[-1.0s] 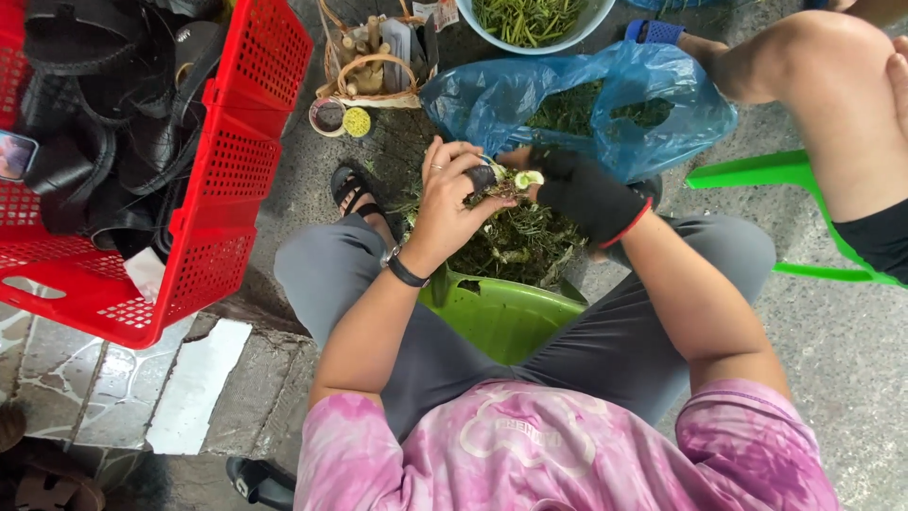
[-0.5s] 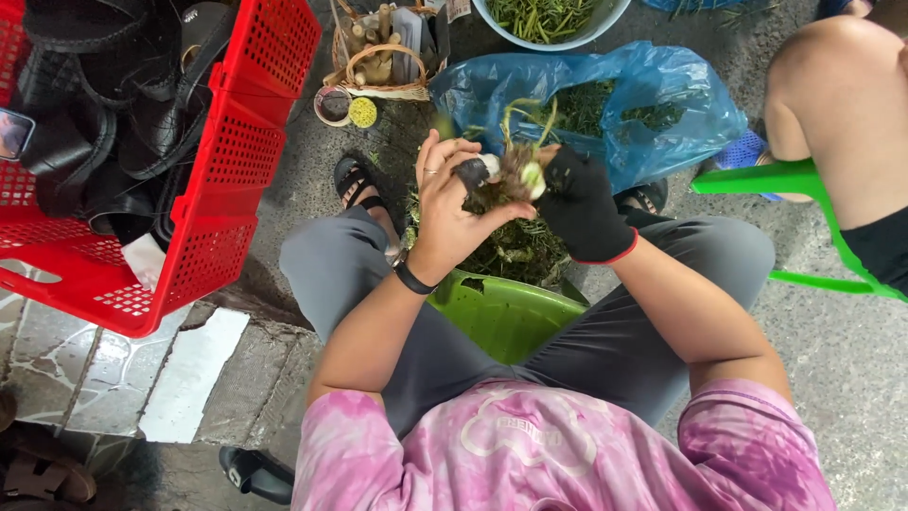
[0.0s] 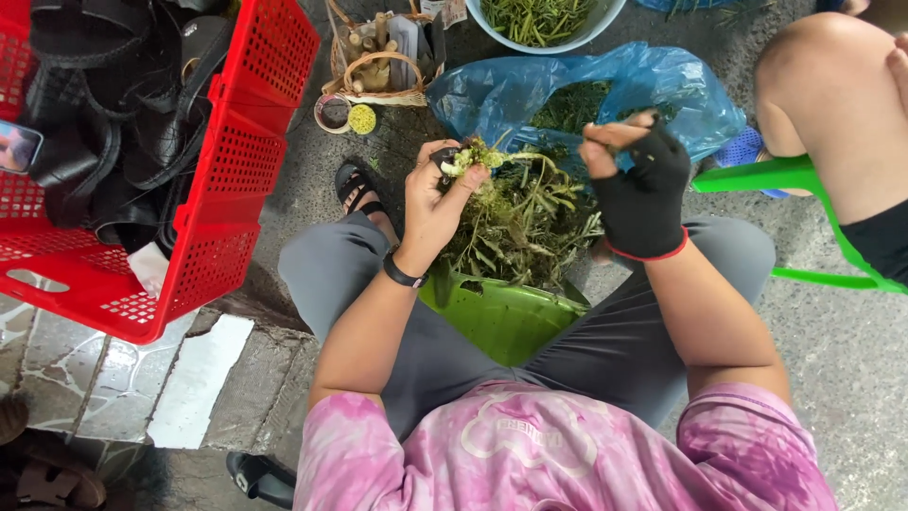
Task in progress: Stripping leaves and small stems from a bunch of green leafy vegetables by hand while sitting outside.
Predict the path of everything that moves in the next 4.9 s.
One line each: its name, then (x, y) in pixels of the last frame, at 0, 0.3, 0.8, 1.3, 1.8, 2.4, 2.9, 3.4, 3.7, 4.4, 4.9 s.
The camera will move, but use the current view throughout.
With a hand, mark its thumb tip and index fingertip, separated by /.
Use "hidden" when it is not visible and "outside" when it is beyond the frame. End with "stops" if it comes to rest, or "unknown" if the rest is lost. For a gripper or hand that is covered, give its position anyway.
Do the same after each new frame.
bunch of leafy green stems: (475, 160) (488, 165) (498, 176) (500, 169) (494, 166) (488, 164) (492, 167) (497, 174) (502, 161) (448, 134) (471, 148)
left hand: (484, 169)/(473, 170) (497, 174)/(481, 174) (505, 186)/(493, 189) (504, 182)/(487, 183) (498, 179)/(481, 173) (492, 175)/(476, 168) (495, 178)/(482, 179) (498, 179)/(488, 188) (505, 173)/(489, 191) (462, 149)/(463, 140) (486, 160)/(464, 165)
right hand: (575, 143)/(583, 132) (546, 162)/(551, 136) (534, 180)/(529, 170) (532, 175)/(539, 152) (549, 161)/(558, 144) (564, 161)/(562, 140) (540, 173)/(542, 145) (529, 192)/(525, 184) (542, 191)/(547, 176) (554, 191)/(557, 167) (534, 192)/(531, 179)

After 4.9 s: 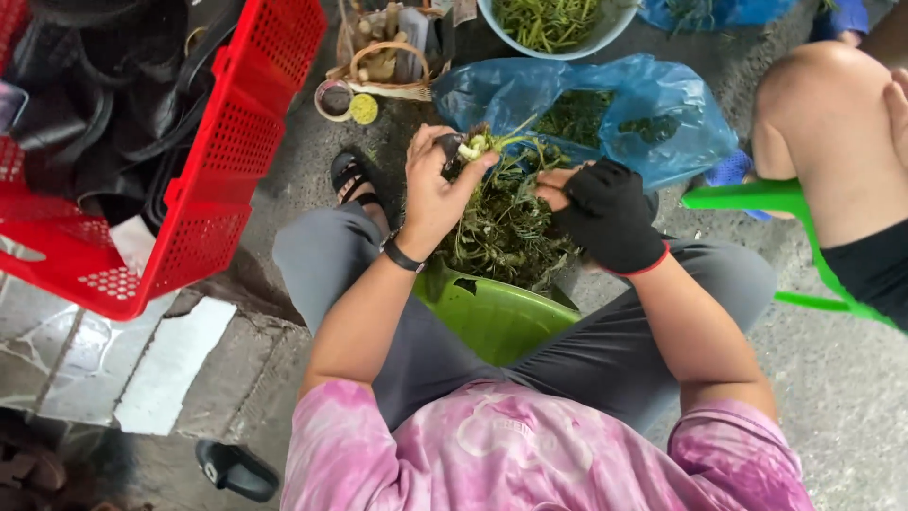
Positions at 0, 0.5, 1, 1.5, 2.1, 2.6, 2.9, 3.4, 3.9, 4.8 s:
bunch of leafy green stems: (480, 145) (512, 167) (485, 136) (485, 136) (532, 174) (547, 173) (530, 179) (534, 177) (516, 162) (555, 178)
left hand: (494, 158)/(470, 161) (521, 179)/(502, 179) (492, 146)/(484, 144) (494, 149)/(479, 148) (531, 180)/(528, 183) (544, 208)/(523, 187) (528, 191)/(509, 176) (529, 197)/(509, 186) (519, 177)/(493, 177) (527, 201)/(522, 180)
right hand: (538, 193)/(537, 180) (530, 171)/(527, 163) (545, 139)/(545, 132) (613, 35)/outside (525, 186)/(535, 157) (544, 177)/(561, 145) (549, 184)/(547, 153) (550, 170)/(556, 148) (548, 227)/(560, 165) (588, 174)/(591, 159)

